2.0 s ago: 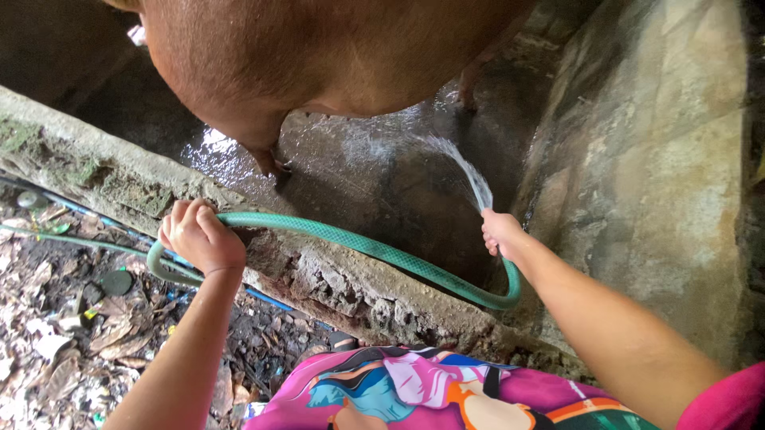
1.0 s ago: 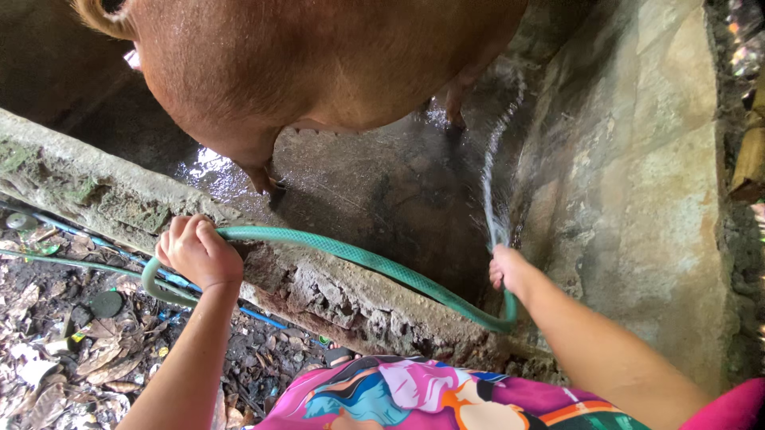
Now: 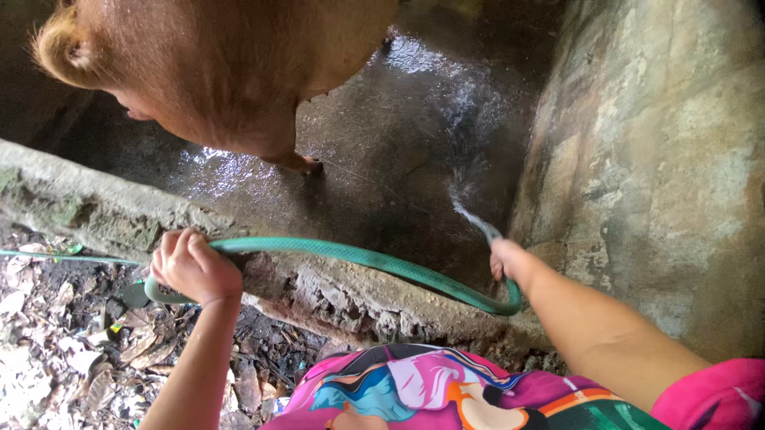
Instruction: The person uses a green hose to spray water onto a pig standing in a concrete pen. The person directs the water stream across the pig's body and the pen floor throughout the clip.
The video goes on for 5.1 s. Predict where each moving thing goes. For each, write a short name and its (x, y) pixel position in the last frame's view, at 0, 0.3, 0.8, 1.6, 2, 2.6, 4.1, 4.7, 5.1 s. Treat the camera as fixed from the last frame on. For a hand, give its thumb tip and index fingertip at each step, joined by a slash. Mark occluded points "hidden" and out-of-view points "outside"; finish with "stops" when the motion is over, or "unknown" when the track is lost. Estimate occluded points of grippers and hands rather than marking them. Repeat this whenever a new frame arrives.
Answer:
green garden hose: (353, 254) (350, 269) (358, 254) (363, 236) (371, 228) (372, 234) (371, 244) (369, 237) (370, 235)
left hand: (191, 235)/(207, 235) (185, 245)/(200, 247) (186, 243)/(206, 252) (195, 219)/(215, 235) (213, 223)/(230, 244) (217, 187)/(242, 225) (239, 206)/(250, 235) (240, 203)/(248, 231) (245, 202)/(253, 230)
right hand: (491, 240)/(493, 252) (521, 183)/(516, 202) (520, 150)/(512, 173) (526, 129)/(521, 153) (535, 129)/(528, 154) (539, 131)/(532, 158) (522, 163)/(517, 189) (532, 152)/(522, 178) (537, 151)/(529, 178)

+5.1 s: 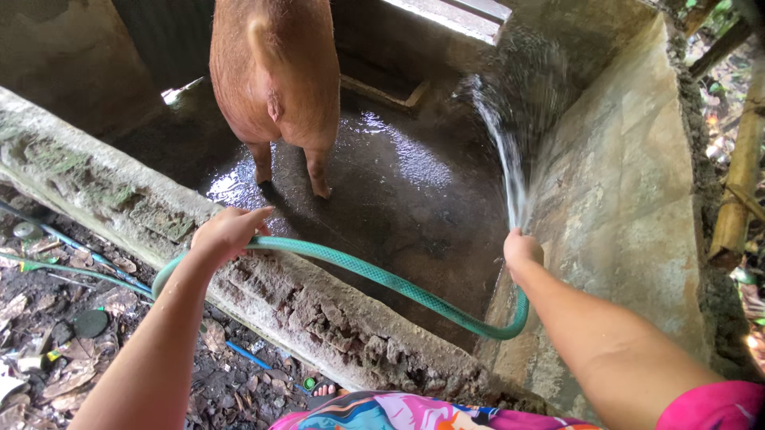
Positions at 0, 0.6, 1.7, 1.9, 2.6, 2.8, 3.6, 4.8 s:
right hand: (518, 228)/(509, 250) (517, 233)/(511, 253) (513, 215)/(507, 236) stops

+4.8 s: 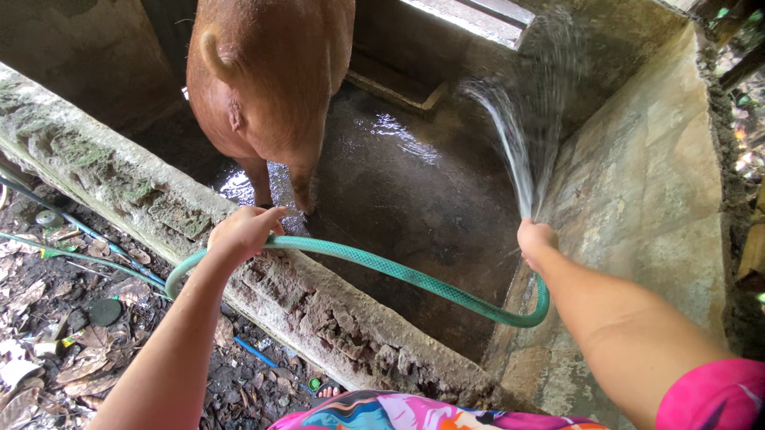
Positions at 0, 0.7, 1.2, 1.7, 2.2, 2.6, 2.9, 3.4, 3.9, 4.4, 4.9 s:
green garden hose: (382, 265) (380, 266) (378, 269) (378, 267) (380, 268) (383, 274) (383, 277) (380, 280) (382, 279) (381, 285) (380, 295)
right hand: (528, 218)/(522, 239) (529, 224)/(521, 245) (528, 227)/(519, 249) (529, 229)/(519, 250) (527, 224)/(521, 247) (523, 227)/(518, 250) (522, 225)/(520, 249) (523, 229)/(518, 251) (530, 235)/(524, 257) (530, 250)/(526, 269) (536, 270)/(535, 292)

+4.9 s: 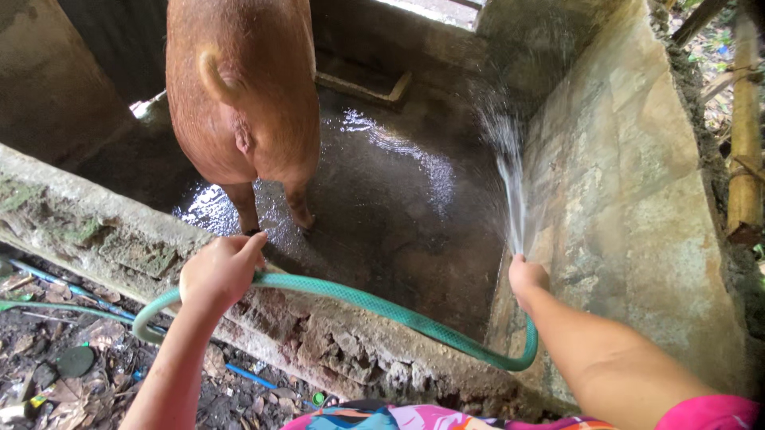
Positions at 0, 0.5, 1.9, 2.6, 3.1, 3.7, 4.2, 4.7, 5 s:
green garden hose: (371, 302) (373, 291) (372, 280) (372, 284) (374, 285) (372, 285) (367, 291) stops
right hand: (521, 253)/(523, 274) (514, 230)/(514, 249) (507, 217)/(508, 240) (505, 223)/(507, 247) (508, 227)/(510, 252) (490, 232)/(496, 253) (476, 228)/(482, 250) (499, 235)/(507, 253) (496, 243)/(505, 259)

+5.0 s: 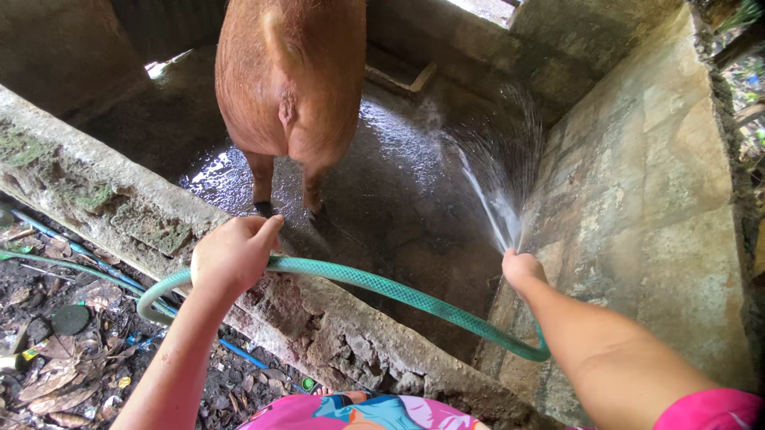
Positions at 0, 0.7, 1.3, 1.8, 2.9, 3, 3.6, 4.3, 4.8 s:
left hand: (278, 219)/(272, 250) (278, 219)/(273, 250) (278, 219)/(273, 251) (277, 221)/(272, 251) (277, 219)/(269, 249) (277, 220)/(270, 250) (278, 220)/(270, 251) (290, 224)/(282, 251) (294, 224)/(286, 251)
right hand: (512, 249)/(517, 266) (497, 240)/(505, 256) (483, 239)/(491, 255) (478, 240)/(483, 255) (520, 253)/(521, 272) (520, 255)/(521, 274) (522, 261)/(519, 280) (519, 249)/(520, 266) (511, 252)/(512, 269)

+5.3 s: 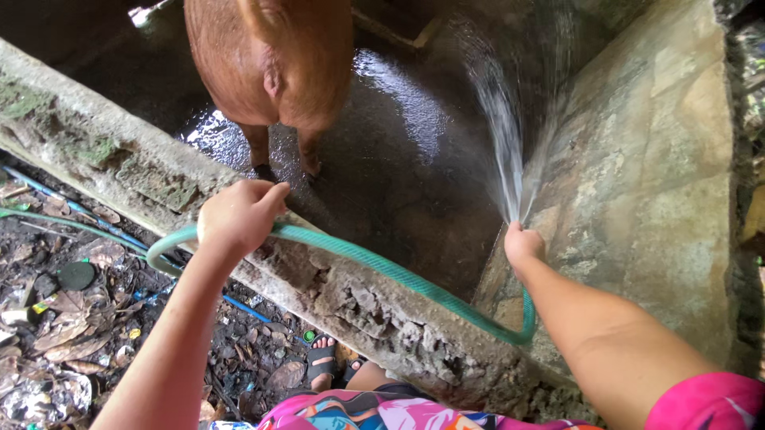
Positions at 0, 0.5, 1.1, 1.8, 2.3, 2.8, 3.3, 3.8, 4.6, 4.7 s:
green garden hose: (382, 265) (375, 275) (439, 261) (427, 287) (422, 266) (427, 258) (417, 259) (407, 257) (401, 264) (400, 265)
left hand: (285, 186)/(279, 213) (268, 181)/(268, 213) (439, 230)/(386, 228) (408, 278)/(370, 250) (404, 254)/(358, 237) (412, 228)/(368, 227) (382, 211)/(347, 213) (367, 204)/(330, 216) (363, 214)/(326, 223) (362, 215)/(330, 222)
right hand: (516, 223)/(516, 240) (528, 236)/(525, 254) (561, 302)/(555, 321) (567, 300)/(556, 318) (530, 327)/(526, 336) (527, 325)/(524, 323) (551, 307)/(549, 303) (548, 283)/(547, 279) (534, 305)/(533, 301) (532, 306)/(532, 300)

